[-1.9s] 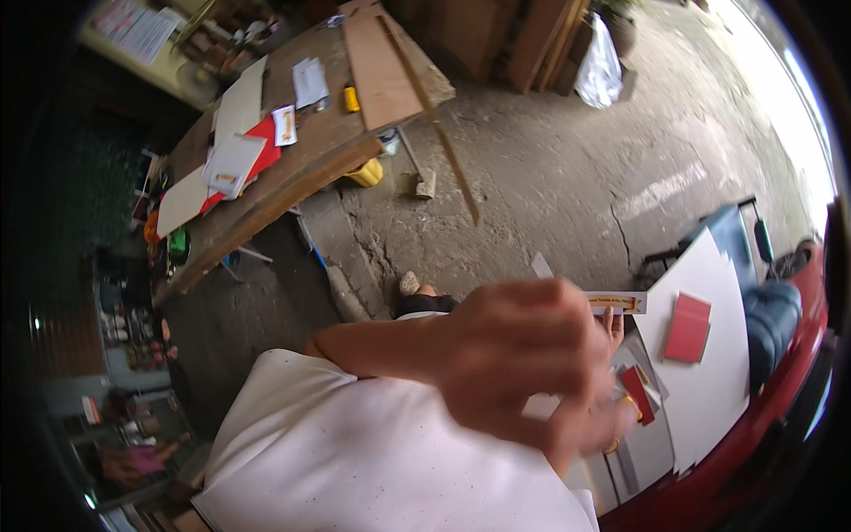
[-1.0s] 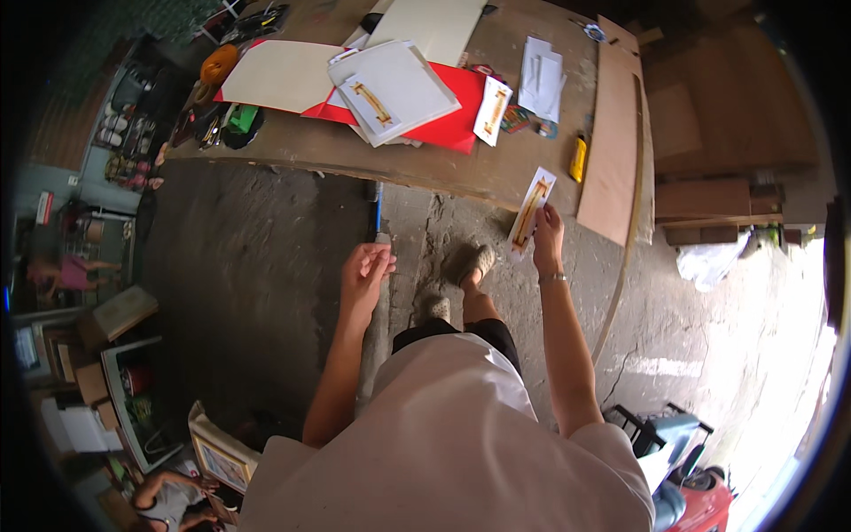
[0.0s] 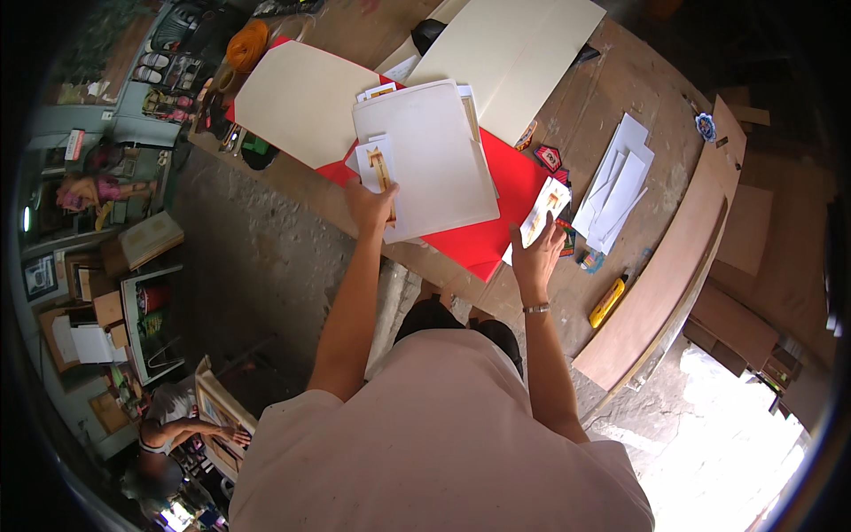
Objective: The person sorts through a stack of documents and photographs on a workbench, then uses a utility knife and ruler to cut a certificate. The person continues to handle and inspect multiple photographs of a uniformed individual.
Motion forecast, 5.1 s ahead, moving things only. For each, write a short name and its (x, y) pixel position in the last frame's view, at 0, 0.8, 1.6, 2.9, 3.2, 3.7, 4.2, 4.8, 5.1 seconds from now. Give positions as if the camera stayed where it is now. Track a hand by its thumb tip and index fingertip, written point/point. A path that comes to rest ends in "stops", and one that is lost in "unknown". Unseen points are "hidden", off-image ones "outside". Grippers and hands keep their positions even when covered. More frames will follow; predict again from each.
wide paper slip with gold ribbon print: (379, 173) (428, 188) (548, 213) stops
off-white file folder: (428, 160) (428, 160) (419, 159) (363, 166) (308, 165) (289, 164) stops
stack of gold-bordered certificates: hidden hidden hidden hidden (413, 143) (434, 157) (441, 161) (499, 164) (502, 167)
yellow police district label strips: hidden hidden hidden hidden (378, 92) (378, 92) (378, 92) (391, 142) (397, 141)
left hand: (396, 185)/(366, 180) (428, 209)/(425, 204) (397, 229)/(379, 214) (355, 245)/(358, 253) (367, 255)/(343, 234) (401, 194)/(382, 181) (412, 199)/(393, 188) (424, 177)/(394, 162) (421, 164)/(379, 148)
right hand: (511, 227)/(552, 212) (449, 218)/(455, 209) (486, 199)/(502, 186) (458, 169)/(472, 168) (352, 204)/(360, 186) (474, 174)/(496, 165) (481, 170)/(493, 169) (524, 184)/(522, 176) (528, 186)/(528, 176)

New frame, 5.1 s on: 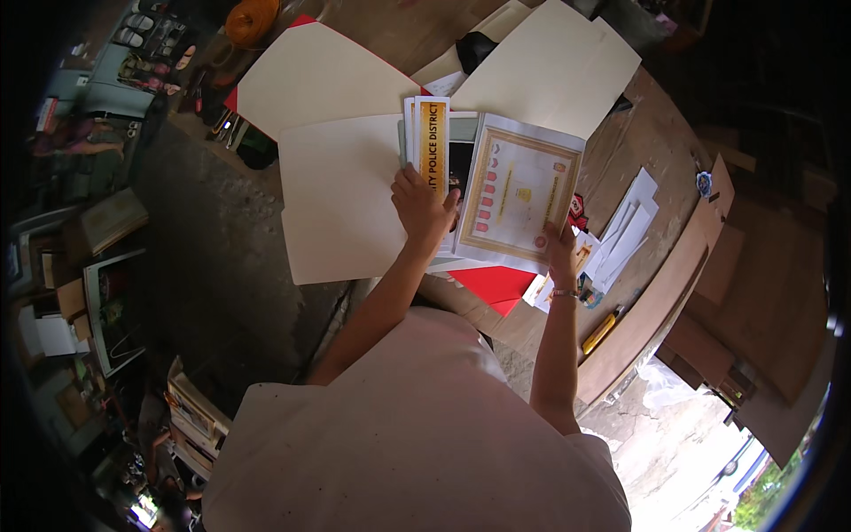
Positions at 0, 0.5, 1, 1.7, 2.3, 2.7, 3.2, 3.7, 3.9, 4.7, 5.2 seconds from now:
off-white file folder: (342, 198) (342, 198) (342, 198) (342, 198) (342, 198) (342, 198) (342, 198) (342, 198) (342, 198) (364, 219) (370, 236)
stack of gold-bordered certificates: (521, 194) (532, 191) (540, 186) (562, 196) (528, 201) (527, 201) (532, 203) (545, 165) (531, 163) (477, 208) (576, 181)
yellow police district label strips: (431, 160) (418, 159) (395, 155) (405, 166) (415, 166) (419, 173) (409, 182) (381, 172) (360, 176) (278, 276) (293, 286)
left hand: (451, 187)/(409, 164) (432, 178)/(394, 159) (408, 172)/(398, 161) (412, 174)/(387, 157) (432, 163)/(383, 145) (437, 124)/(391, 97) (427, 121)/(398, 92) (389, 146)/(376, 127) (349, 157)/(347, 143) (268, 258)/(272, 235) (280, 272)/(280, 252)
right hand: (547, 220)/(547, 209) (553, 220)/(554, 208) (555, 218)/(552, 204) (581, 233)/(579, 222) (550, 226)/(548, 215) (545, 229)/(546, 220) (547, 225)/(546, 219) (560, 191)/(558, 181) (550, 191)/(546, 181) (500, 196)/(505, 181) (581, 179)/(580, 171)

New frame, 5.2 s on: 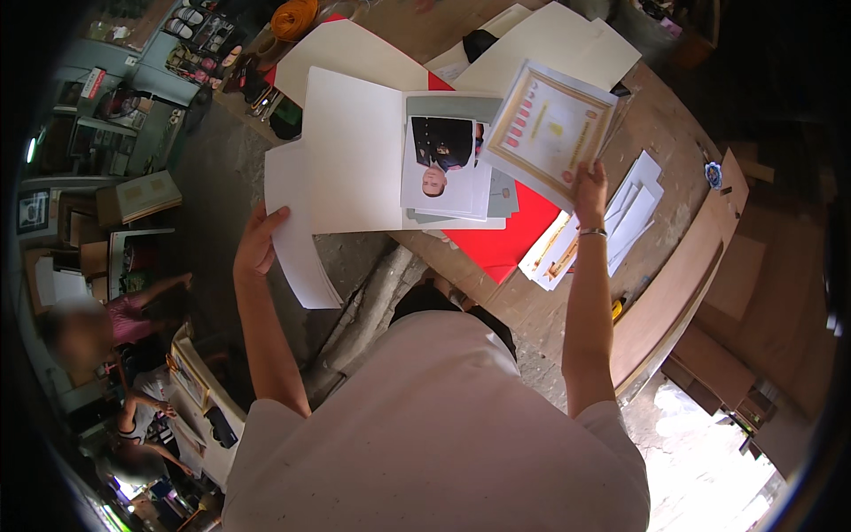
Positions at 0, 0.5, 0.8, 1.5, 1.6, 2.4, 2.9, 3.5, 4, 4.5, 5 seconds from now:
off-white file folder: (356, 154) (349, 101) stops
stack of gold-bordered certificates: (553, 130) (564, 108) (525, 89) stops
yellow police district label strips: (295, 229) (288, 231) (355, 213) (401, 212) (401, 212) (397, 212) (421, 186) (547, 154) (573, 120) stops
stack of uniformed officer photos: (443, 164) (443, 164) (443, 164) (447, 160) (447, 161) (447, 167) (472, 169) (507, 139) (551, 97) stops
green certificate sheet: (459, 109) (459, 109) (459, 109) (459, 109) (459, 109) (459, 109) (459, 109) (459, 109) (459, 109) (452, 151) (453, 171)
left hand: (284, 207)/(290, 196) (279, 206)/(282, 200) (347, 189)/(351, 186) (409, 186)/(411, 183) (408, 187)/(410, 184) (402, 188)/(405, 188) (418, 154)/(424, 154) (446, 135)/(439, 128) (439, 135)/(429, 100) (433, 139)/(427, 103) (429, 141)/(427, 109)
right hand: (580, 161)/(579, 154) (594, 139)/(592, 135) (518, 176)/(524, 173) (467, 183)/(493, 194) (464, 183)/(491, 195) (464, 181)/(488, 188) (493, 192)/(501, 182) (550, 160)/(550, 158) (564, 160)/(574, 166) (482, 204)/(515, 200) (489, 212)/(509, 209)

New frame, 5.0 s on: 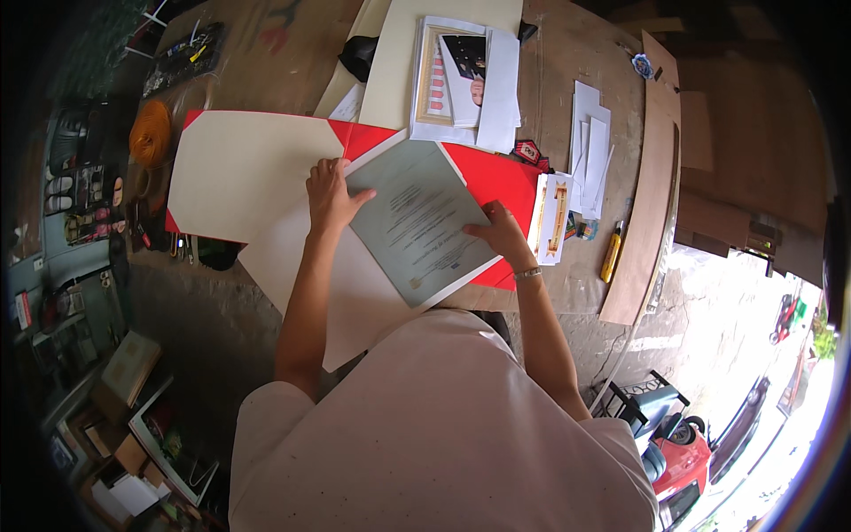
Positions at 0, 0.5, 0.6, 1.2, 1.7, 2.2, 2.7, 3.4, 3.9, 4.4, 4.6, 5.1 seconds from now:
off-white file folder: (352, 266) (360, 241) (367, 243) (352, 214) stops
green certificate sheet: (419, 219) (526, 203) (573, 189) (595, 200) (610, 325) (590, 262) (558, 230) (571, 146) stops
green certificate sheet: hidden hidden hidden hidden hidden hidden (550, 290) (480, 227) (485, 224) (487, 226) (583, 169) (595, 152)
left hand: (367, 190)/(347, 159) (278, 290)/(268, 294) (284, 301)/(275, 300) (410, 232)/(401, 217) (606, 301)/(597, 272) (563, 268)/(551, 239) (502, 257)/(496, 234) (436, 245)/(421, 233) (455, 258)/(429, 243) (455, 257)/(429, 240) (477, 276)/(463, 241) (485, 297)/(487, 256)
right hand: (465, 226)/(479, 209) (582, 244)/(589, 225) (609, 241)/(616, 224) (647, 253)/(649, 239) (653, 281)/(654, 271) (623, 270)/(621, 262) (607, 221)/(608, 217) (594, 199)/(597, 191) (523, 243)/(530, 224) (539, 228)/(540, 229) (611, 191)/(609, 200) (599, 200)/(601, 196)

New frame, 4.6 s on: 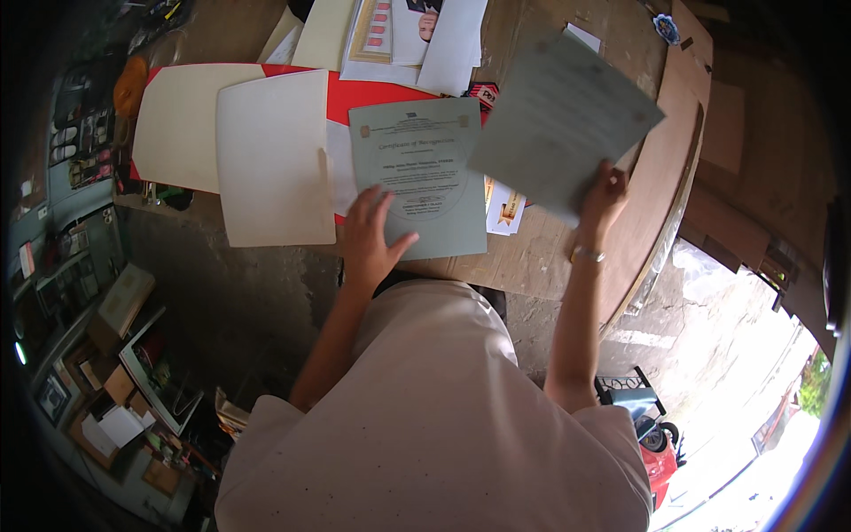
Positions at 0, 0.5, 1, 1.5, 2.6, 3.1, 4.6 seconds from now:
green certificate sheet: (565, 126) (581, 107) (581, 107) (581, 107) (581, 107) hidden hidden
green certificate sheet: (419, 177) (419, 177) (419, 177) (419, 174) (585, 111) (585, 111) hidden
green certificate sheet: hidden hidden hidden hidden (418, 171) (416, 174) (581, 116)
left hand: (410, 234)/(391, 193) (423, 259)/(425, 213) (420, 261)/(425, 217) (401, 230)/(384, 201) (430, 251)/(430, 232) (429, 259)/(430, 249) (424, 259)/(429, 223)
right hand: (601, 160)/(598, 171) (583, 167)/(586, 163) (468, 213)/(489, 194) (483, 201)/(490, 202) (472, 212)/(485, 190) (474, 192)/(478, 197) (470, 214)/(485, 194)

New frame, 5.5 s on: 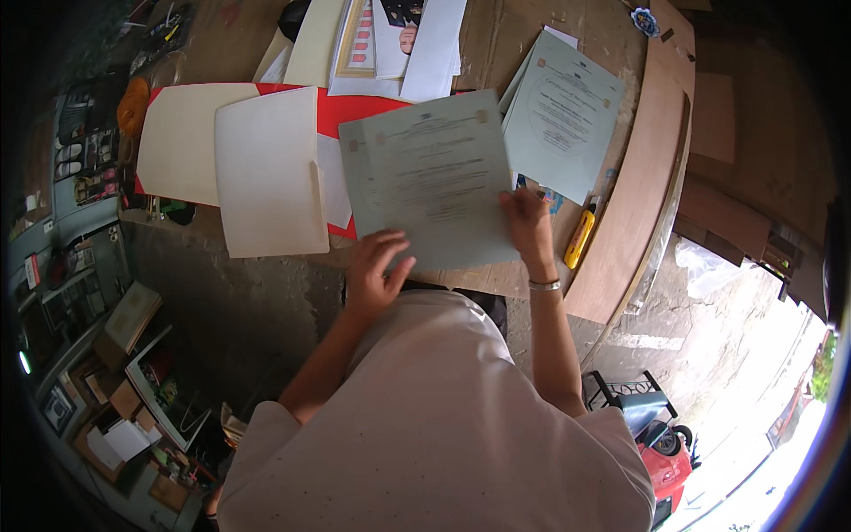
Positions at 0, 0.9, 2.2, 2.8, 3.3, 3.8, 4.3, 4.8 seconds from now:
green certificate sheet: (432, 180) (565, 125) hidden hidden hidden hidden hidden hidden
green certificate sheet: hidden (407, 183) (567, 124) (577, 121) hidden hidden hidden hidden
green certificate sheet: hidden hidden (410, 185) (461, 173) (567, 125) (566, 126) hidden hidden
green certificate sheet: hidden hidden hidden (372, 181) (372, 181) (414, 179) (582, 131) (569, 137)
left hand: (416, 263)/(406, 247) (403, 258)/(401, 250) (409, 266)/(411, 241) (421, 282)/(420, 251) (407, 267)/(411, 232) (392, 252)/(392, 246) (449, 204)/(436, 178) (529, 127)/(504, 103)
right hand: (500, 196)/(503, 202) (495, 200)/(493, 201) (601, 152)/(613, 160) (524, 174)/(521, 177) (594, 158)/(600, 165) (500, 182)/(486, 202) (605, 174)/(600, 171) (594, 171)/(613, 167)

